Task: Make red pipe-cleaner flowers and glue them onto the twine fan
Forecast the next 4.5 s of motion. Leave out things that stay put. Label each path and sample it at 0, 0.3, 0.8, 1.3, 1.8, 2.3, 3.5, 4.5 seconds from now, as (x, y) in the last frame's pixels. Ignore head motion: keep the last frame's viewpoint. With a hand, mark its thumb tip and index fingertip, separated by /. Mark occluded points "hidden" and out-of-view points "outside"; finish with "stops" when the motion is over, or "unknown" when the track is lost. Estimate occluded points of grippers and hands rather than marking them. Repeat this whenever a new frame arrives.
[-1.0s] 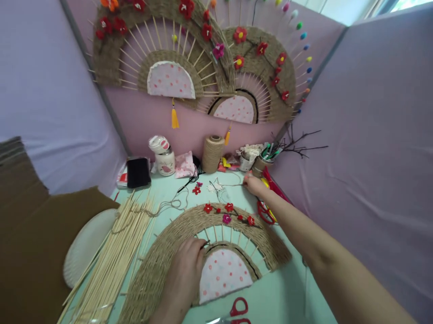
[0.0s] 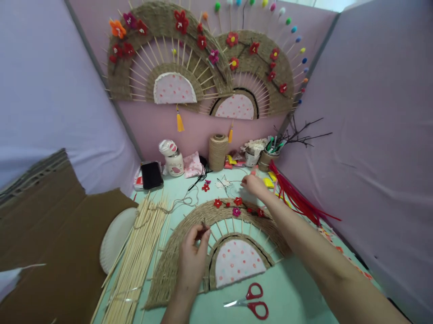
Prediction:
long thin dark twig: (223, 184) (222, 182) (233, 186) (186, 226) (195, 233) (192, 228) stops
short dark twig: (204, 226) (201, 224) (185, 222) (174, 245) hidden hidden (177, 241) (176, 245)
left hand: (207, 229)/(207, 228) (204, 229)/(205, 228) (185, 228)/(185, 224) (174, 247)/(178, 242) (194, 237)/(199, 232) (181, 239)/(184, 238) (178, 244)/(180, 241) (183, 264)/(179, 264)
right hand: (239, 182)/(240, 179) (224, 183)/(226, 181) (241, 193)/(237, 194) (196, 220)/(194, 223) (200, 235)/(195, 229) (204, 223)/(201, 222) (206, 223)/(205, 221) (343, 261)/(340, 249)

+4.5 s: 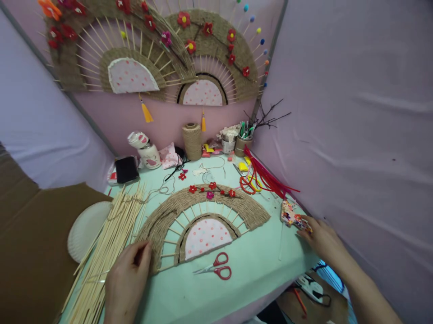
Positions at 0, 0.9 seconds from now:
floral-patterned hot glue gun: (295, 218) (278, 234)
right hand: (301, 227)/(300, 218) (277, 247)/(276, 254)

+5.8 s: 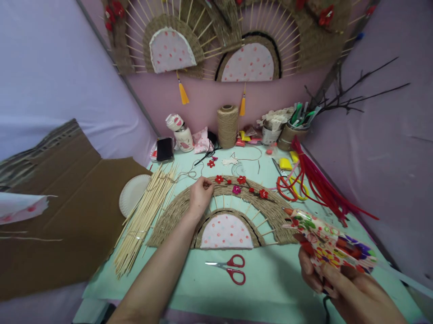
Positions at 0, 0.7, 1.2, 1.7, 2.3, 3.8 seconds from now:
floral-patterned hot glue gun: (329, 241) (325, 242) (314, 240) (312, 243) (278, 211) (253, 194)
left hand: (211, 186)/(212, 185) (210, 190)/(212, 188) (213, 192)/(210, 191) (211, 191)/(213, 194) (210, 188)/(211, 189) (213, 191)/(215, 194)
right hand: (314, 258)/(312, 278) (311, 258)/(310, 285) (300, 259)/(297, 277) (298, 260)/(295, 278) (273, 227)/(281, 243) (247, 201)/(256, 211)

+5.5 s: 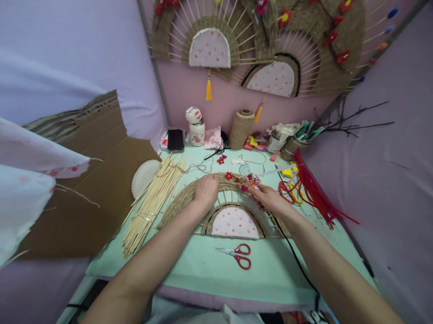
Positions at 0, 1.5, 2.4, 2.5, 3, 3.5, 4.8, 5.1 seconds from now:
floral-patterned hot glue gun: (250, 184) (252, 183) (250, 183) (248, 183) (247, 181) (252, 183) (261, 189) (261, 189)
left hand: (214, 184)/(215, 184) (222, 184)/(223, 185) (213, 179)/(214, 181) (211, 179)/(213, 181) (209, 179)/(211, 181) (219, 182)/(218, 184) (227, 186)/(227, 186) (226, 187)/(227, 187)
right hand: (247, 186)/(248, 193) (250, 187)/(250, 192) (247, 187)/(249, 193) (245, 187)/(247, 193) (243, 185)/(247, 192) (248, 188)/(254, 199) (258, 194)/(263, 208) (259, 194)/(267, 209)

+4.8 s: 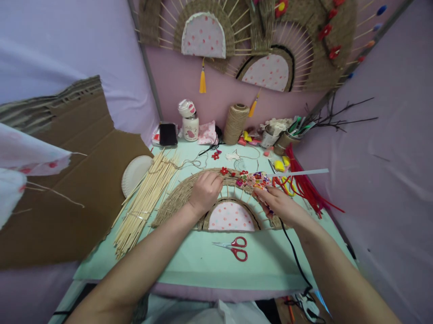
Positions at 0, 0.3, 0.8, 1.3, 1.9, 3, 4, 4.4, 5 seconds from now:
floral-patterned hot glue gun: (257, 183) (257, 183) (257, 183) (248, 182) (252, 183) (290, 190) (291, 191) (297, 193) (300, 198)
left hand: (223, 181)/(223, 181) (222, 182)/(223, 182) (221, 183)/(222, 182) (223, 184)/(223, 183) (221, 183)/(222, 184) (215, 174)/(214, 179) (215, 176)/(214, 177) (232, 191)/(231, 180) (234, 191)/(235, 180)
right hand: (254, 188)/(259, 201) (255, 188)/(263, 203) (253, 189)/(261, 205) (246, 190)/(255, 209) (251, 191)/(260, 209) (283, 199)/(290, 221) (284, 199)/(292, 221) (290, 202)/(298, 224) (294, 205)/(300, 226)

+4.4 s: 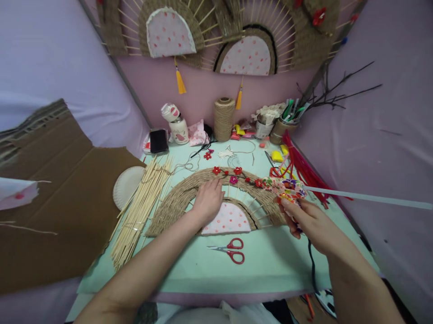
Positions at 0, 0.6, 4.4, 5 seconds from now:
floral-patterned hot glue gun: (287, 189) (293, 193) (347, 222) (327, 227)
long thin dark twig: (191, 189) (191, 188) (205, 181) (205, 181)
left hand: (225, 191)/(223, 180) (226, 192)/(227, 179) (193, 183)/(195, 178) (179, 186)/(182, 181)
right hand: (279, 199)/(291, 222) (285, 202)/(295, 224) (339, 229)/(337, 227) (314, 222)/(322, 207)

